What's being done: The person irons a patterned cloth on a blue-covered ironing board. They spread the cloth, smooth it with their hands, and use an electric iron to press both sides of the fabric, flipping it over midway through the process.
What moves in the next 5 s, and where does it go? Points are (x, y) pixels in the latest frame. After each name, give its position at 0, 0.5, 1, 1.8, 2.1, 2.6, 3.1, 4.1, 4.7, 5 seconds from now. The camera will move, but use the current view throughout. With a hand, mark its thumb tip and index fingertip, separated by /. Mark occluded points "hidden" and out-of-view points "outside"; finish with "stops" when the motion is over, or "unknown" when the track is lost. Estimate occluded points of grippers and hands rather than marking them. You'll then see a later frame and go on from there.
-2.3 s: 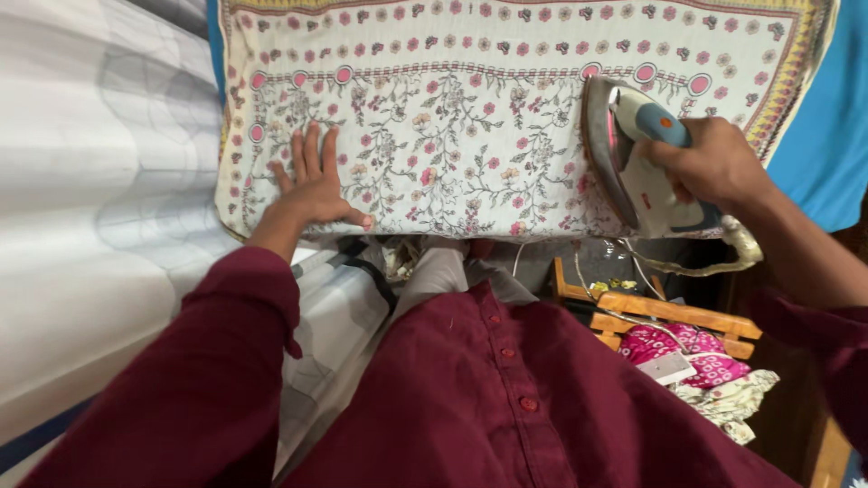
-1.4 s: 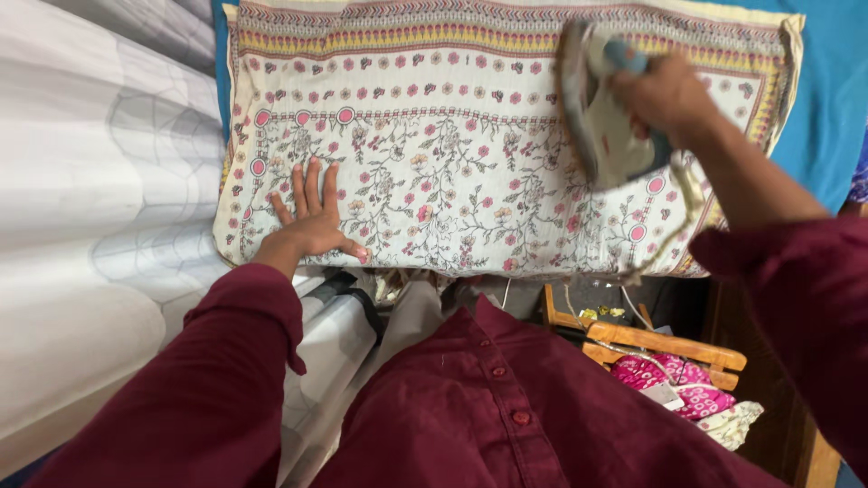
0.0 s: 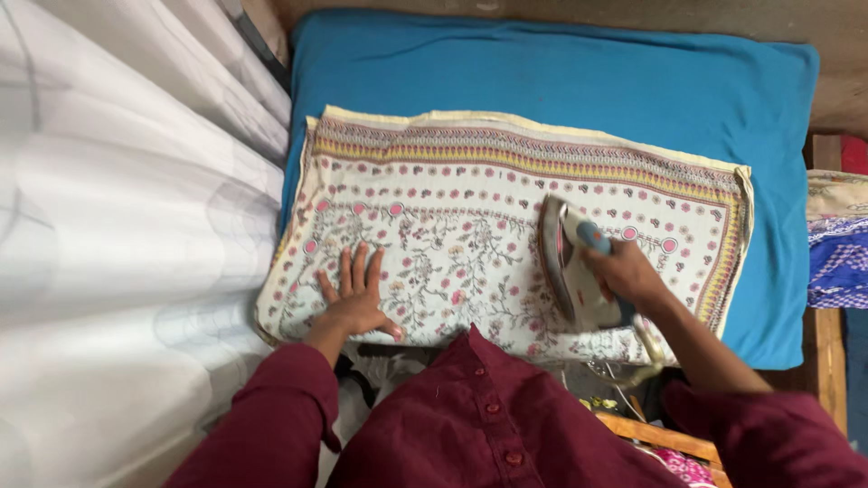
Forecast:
white and blue electric iron: (583, 267) (544, 218) (531, 268) (582, 260) (530, 250) (525, 179) (504, 225) (524, 249) (541, 236) (538, 247)
left hand: (401, 334)/(376, 249) (406, 321)/(380, 251) (352, 218)/(338, 182) (392, 180)/(388, 147) (384, 146)/(385, 117) (395, 156)/(395, 117) (361, 159)/(354, 130) (360, 160)/(359, 126) (373, 283)/(346, 252) (346, 277)/(320, 250)
right hand: (586, 250)/(591, 268) (555, 191)/(556, 211) (531, 255)/(539, 265) (598, 239)/(595, 254) (536, 229)/(536, 247) (531, 147)/(530, 170) (494, 209)/(509, 219) (516, 248)/(531, 249) (542, 217)/(554, 236) (540, 237)/(549, 247)

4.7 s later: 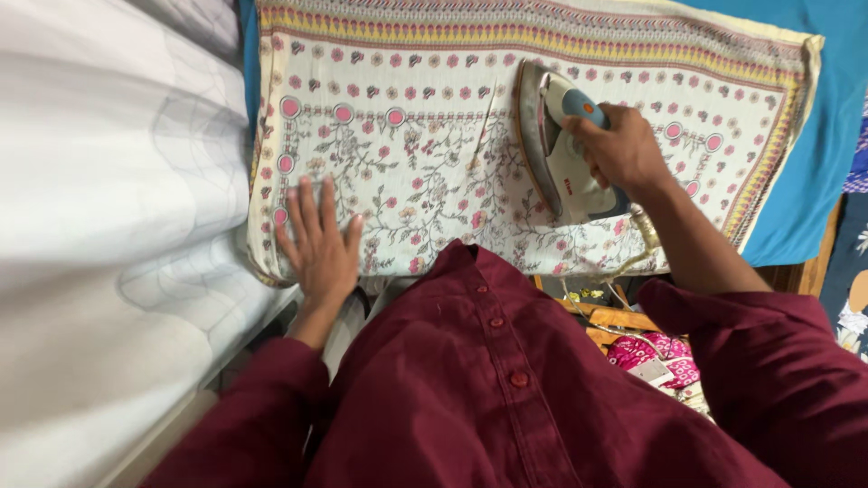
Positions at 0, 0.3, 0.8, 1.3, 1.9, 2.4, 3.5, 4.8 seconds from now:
white and blue electric iron: (568, 146) (562, 160) (547, 165) (520, 146) (486, 132) (492, 189) (554, 203) (628, 211)
left hand: (363, 211)/(326, 174) (329, 204)/(294, 172) (403, 156)/(398, 105) (351, 124)/(341, 81) (323, 106)/(309, 54) (323, 105)/(311, 57) (361, 246)/(348, 202) (345, 237)/(321, 180)
right hand: (572, 121)/(583, 146) (567, 148)/(574, 160) (546, 146)/(555, 163) (517, 119)/(528, 137) (480, 113)/(490, 117) (481, 181)/(503, 179) (551, 185)/(555, 186) (654, 230)/(644, 197)

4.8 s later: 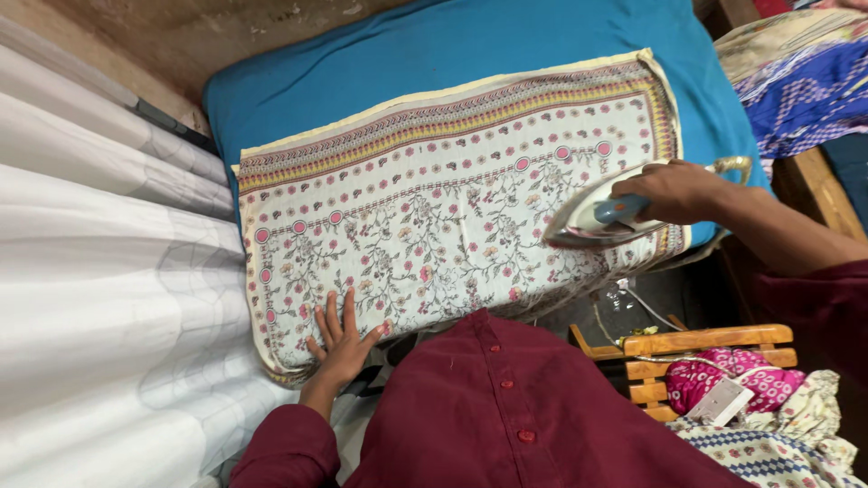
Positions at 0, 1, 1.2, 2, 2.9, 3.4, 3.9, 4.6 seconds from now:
white and blue electric iron: (610, 213) (597, 189) (560, 216) (544, 211) (553, 180) (482, 221) (434, 223) (420, 243)
left hand: (383, 330)/(349, 291) (323, 332)/(306, 343) (328, 320)/(303, 321) (337, 287)/(295, 267) (310, 326)/(296, 341) (379, 287)/(360, 256) (338, 245)/(307, 222) (304, 233)/(285, 231)
right hand: (640, 219)/(618, 196) (609, 195)/(598, 171) (577, 218)/(564, 201) (539, 200)/(555, 190) (546, 159)/(571, 165) (473, 208)/(488, 206) (417, 211)/(440, 207) (409, 239)/(424, 224)

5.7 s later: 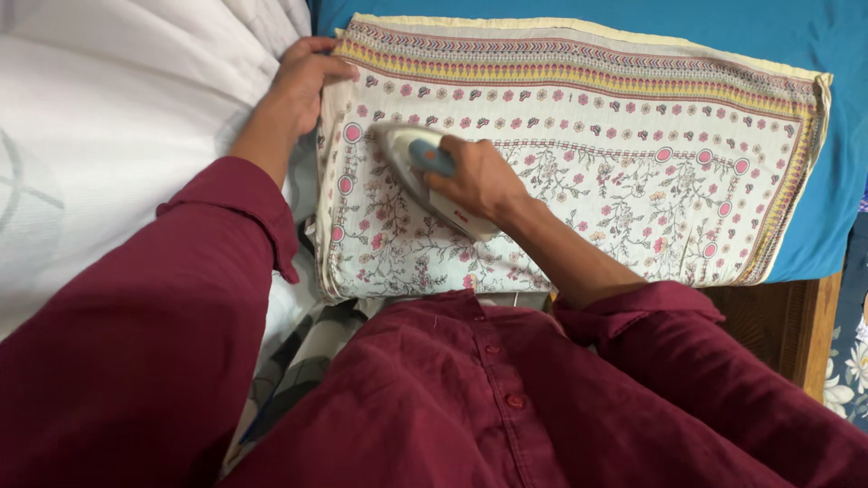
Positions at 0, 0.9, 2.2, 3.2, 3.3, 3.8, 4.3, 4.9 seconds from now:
white and blue electric iron: (434, 180) (402, 155) (390, 222) (732, 155) (748, 136) (812, 113) stops
cream floral patterned cloth: (553, 157) (552, 154) (544, 142) (632, 132) (632, 132) (632, 132) (632, 132) (821, 139)
left hand: (352, 70)/(341, 42) (323, 233)/(320, 237) (293, 259)/(273, 244) (379, 265)/(360, 240) (386, 269)/(364, 245) (406, 264)/(375, 263) (391, 251)/(388, 251) (397, 252)/(377, 241)
right hand: (432, 177)/(441, 162) (394, 146)/(410, 122) (375, 226)/(384, 199) (735, 152)/(745, 127) (755, 126)/(767, 103) (775, 165)/(767, 160) (747, 257)/(756, 267) (817, 245)/(843, 236)

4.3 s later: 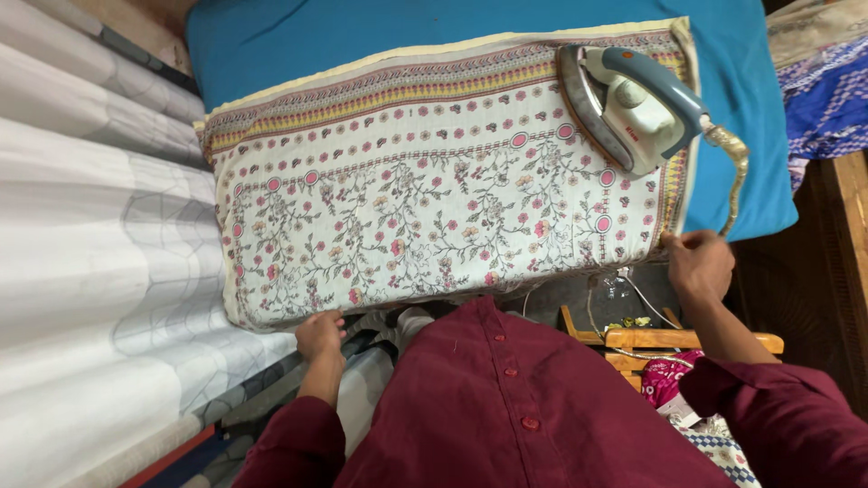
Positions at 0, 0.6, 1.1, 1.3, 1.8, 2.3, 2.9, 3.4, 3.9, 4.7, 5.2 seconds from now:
white and blue electric iron: (628, 108) (628, 108) (624, 118) (624, 146) (652, 221) (666, 181) (631, 173) (570, 210) (529, 206) (548, 218) (541, 210)
left hand: (338, 310)/(337, 310) (332, 311)/(312, 305) (386, 289)/(344, 251) (388, 291)/(345, 252) (387, 296)/(334, 252) (384, 295)/(330, 250) (341, 287)/(310, 255) (337, 282)/(329, 254) (355, 240)/(315, 209) (357, 180)/(342, 176) (416, 177)/(414, 172)
right hand: (668, 239)/(683, 245) (709, 215)/(726, 202) (634, 117)/(660, 98) (650, 148)/(663, 119) (712, 227)/(670, 209) (707, 187)/(684, 157) (680, 179)/(651, 147) (615, 211)/(583, 189) (574, 203)/(551, 187) (580, 224)/(569, 203) (560, 214)/(578, 208)

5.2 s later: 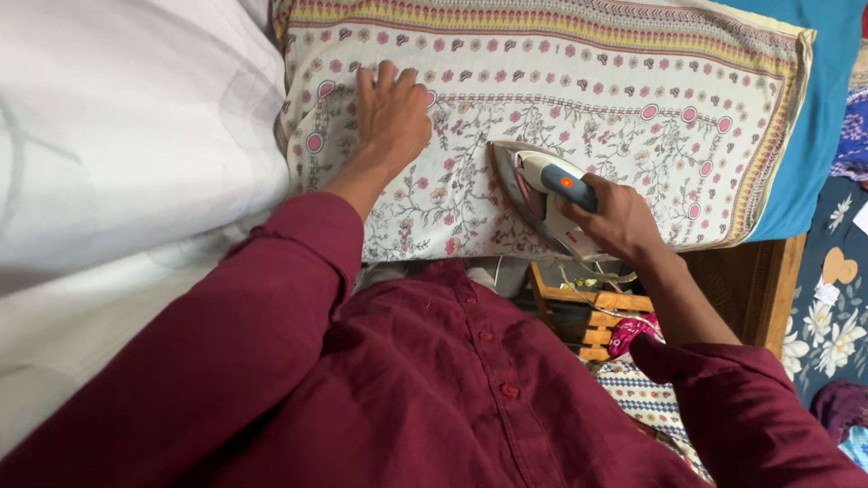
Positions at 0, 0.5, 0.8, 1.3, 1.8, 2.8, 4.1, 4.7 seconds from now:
white and blue electric iron: (549, 198) (539, 180) (520, 182) (498, 171) (484, 173) (407, 145) (427, 201) (629, 236)
cream floral patterned cloth: (534, 117) (534, 117) (534, 117) (534, 117) (534, 117) (509, 111) (548, 99) (588, 131)
left hand: (418, 116)/(416, 109) (409, 123)/(408, 122) (393, 123)/(387, 109) (340, 57)/(337, 50) (333, 49)/(326, 42) (297, 127)/(296, 126) (288, 231)/(280, 224) (291, 204)/(275, 193)
right hand: (562, 205)/(579, 202) (549, 182)/(564, 184) (530, 193)/(541, 175) (508, 181)/(520, 159) (492, 176)/(508, 157) (388, 126)/(423, 122) (404, 222)/(423, 191) (635, 240)/(655, 231)

